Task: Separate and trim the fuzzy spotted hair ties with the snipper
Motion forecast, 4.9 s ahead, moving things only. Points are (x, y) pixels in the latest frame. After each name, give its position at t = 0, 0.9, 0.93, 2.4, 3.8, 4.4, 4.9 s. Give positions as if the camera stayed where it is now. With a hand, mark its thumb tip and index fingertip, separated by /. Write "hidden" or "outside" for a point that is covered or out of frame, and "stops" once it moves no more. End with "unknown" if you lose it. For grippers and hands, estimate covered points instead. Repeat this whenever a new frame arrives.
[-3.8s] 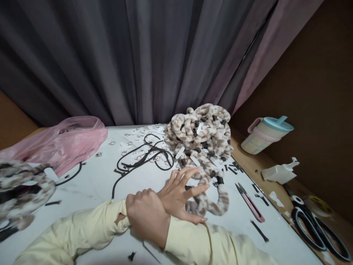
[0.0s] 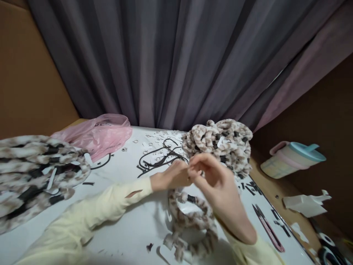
fuzzy spotted hair tie: (189, 208) (186, 207) (186, 206) (185, 206) (188, 196) (187, 188) (177, 184)
left hand: (200, 183)/(190, 187) (180, 204)/(182, 190) (182, 201)/(183, 186) (182, 194)/(180, 198) (179, 194)/(186, 191) (172, 188)/(175, 185) (167, 181)/(166, 178)
right hand: (191, 172)/(190, 170) (190, 200)/(187, 196) (190, 199)/(186, 195) (188, 200)/(184, 196) (193, 202)/(191, 192) (203, 200)/(195, 199) (197, 186)/(194, 186)

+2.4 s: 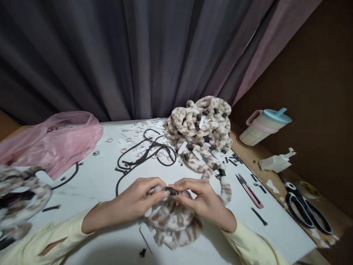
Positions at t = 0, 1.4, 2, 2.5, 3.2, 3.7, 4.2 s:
fuzzy spotted hair tie: (171, 206) (172, 196) (171, 185) (160, 181) (152, 192) (149, 193) (147, 172)
black ribbon strip: hidden hidden hidden hidden (128, 164) (133, 162) (162, 160)
left hand: (167, 192)/(167, 195) (162, 193)/(170, 187) (155, 187)/(159, 182) (149, 180)/(149, 176) (143, 192)/(141, 192) (143, 188)/(142, 190) (157, 163)/(156, 164)
right hand: (174, 196)/(170, 193) (179, 199)/(175, 189) (190, 192)/(180, 196) (183, 176)/(180, 177) (132, 164)/(131, 163) (136, 141)/(138, 142) (172, 158)/(162, 160)

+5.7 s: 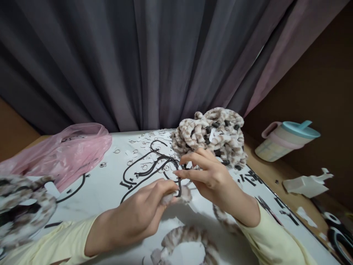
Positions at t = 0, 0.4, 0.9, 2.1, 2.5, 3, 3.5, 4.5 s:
fuzzy spotted hair tie: (175, 194) (170, 193) (165, 182) (167, 175) (165, 183) (171, 196) (174, 189) (170, 188)
black ribbon strip: (180, 185) (174, 174) (170, 174) (167, 173) (173, 177) (187, 199) (173, 177) (172, 183)
left hand: (165, 196)/(179, 193) (170, 177)/(173, 177) (164, 165)/(165, 166) (162, 167)/(163, 162) (163, 176)/(173, 172) (165, 187)/(180, 185) (168, 194)/(180, 187) (169, 184)/(178, 183)
right hand: (191, 169)/(176, 176) (186, 167)/(175, 162) (170, 186)/(164, 164) (170, 173)/(172, 186) (186, 178)/(182, 191) (184, 171)/(177, 182) (186, 180)/(180, 164) (179, 183)/(177, 195)

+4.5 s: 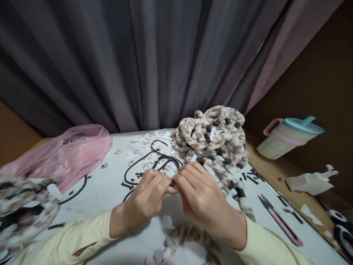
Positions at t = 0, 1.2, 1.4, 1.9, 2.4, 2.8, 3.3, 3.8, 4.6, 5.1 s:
fuzzy spotted hair tie: (171, 188) (165, 175) (165, 177) (168, 193) (172, 201) (170, 190) (170, 186) (169, 184) (158, 179) (161, 182)
black ribbon strip: (173, 183) (163, 189) (166, 185) (177, 184) (183, 187) (179, 176) (171, 184) (171, 178) (158, 165) (160, 172)
left hand: (169, 184)/(178, 183) (160, 160)/(159, 168) (160, 162)/(160, 170) (168, 171)/(169, 178) (172, 183)/(176, 189) (168, 175)/(173, 180) (168, 185)/(175, 182) (166, 178)/(172, 179) (160, 153)/(156, 162) (163, 157)/(160, 166)
right hand: (180, 183)/(178, 195) (163, 179)/(165, 193) (167, 185)/(172, 197) (186, 174)/(183, 181) (177, 168)/(174, 178) (181, 174)/(178, 173) (176, 182)/(169, 194) (179, 179)/(171, 186) (159, 193)/(159, 167) (155, 182)/(156, 184)

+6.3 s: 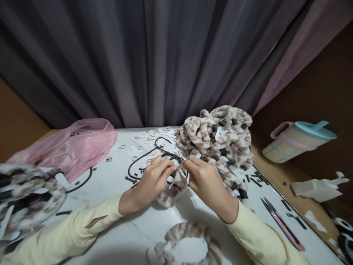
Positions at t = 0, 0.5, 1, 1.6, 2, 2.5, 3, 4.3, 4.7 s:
fuzzy spotted hair tie: (172, 188) (175, 196) (165, 175) (167, 176) (169, 178) (173, 173) (169, 172) (162, 169) (164, 171)
black ribbon strip: (178, 169) (175, 174) (165, 160) (170, 165) (172, 171) (166, 174) (166, 175) (163, 156) (166, 158)
left hand: (173, 166)/(173, 173) (177, 167)/(173, 172) (166, 152)/(163, 157) (172, 157)/(167, 167) (175, 162)/(169, 168) (169, 161)/(171, 166) (168, 162)/(167, 170) (168, 150)/(163, 157) (169, 152)/(166, 162)
right hand: (194, 172)/(185, 175) (184, 164)/(178, 164) (166, 184)/(163, 162) (168, 170)/(170, 178) (171, 171)/(174, 186) (169, 171)/(175, 188) (170, 179)/(174, 194) (167, 175)/(163, 160) (167, 172)/(162, 166)

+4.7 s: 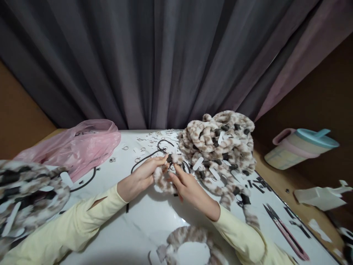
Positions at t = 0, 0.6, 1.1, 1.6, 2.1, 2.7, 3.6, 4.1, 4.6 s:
fuzzy spotted hair tie: (168, 174) (170, 181) (171, 179) (173, 184) (173, 198) (181, 195) (187, 188) (186, 183) (185, 180)
black ribbon strip: (170, 160) (173, 170) (171, 176) (179, 177) (181, 174) (187, 179) (187, 179) (189, 174) (186, 178)
left hand: (173, 154)/(170, 164) (176, 161)/(172, 159) (171, 162)/(173, 167) (177, 168)/(175, 177) (181, 173)/(178, 183) (180, 180)/(183, 185) (183, 191)/(183, 192) (175, 183)/(189, 174) (173, 178)/(183, 175)
right hand: (170, 174)/(166, 168) (171, 173)/(170, 187) (172, 174)/(172, 188) (192, 177)/(179, 170) (192, 177)/(178, 168) (191, 175)/(180, 179) (187, 187)/(190, 188) (185, 176)/(187, 179) (191, 180)/(184, 179)

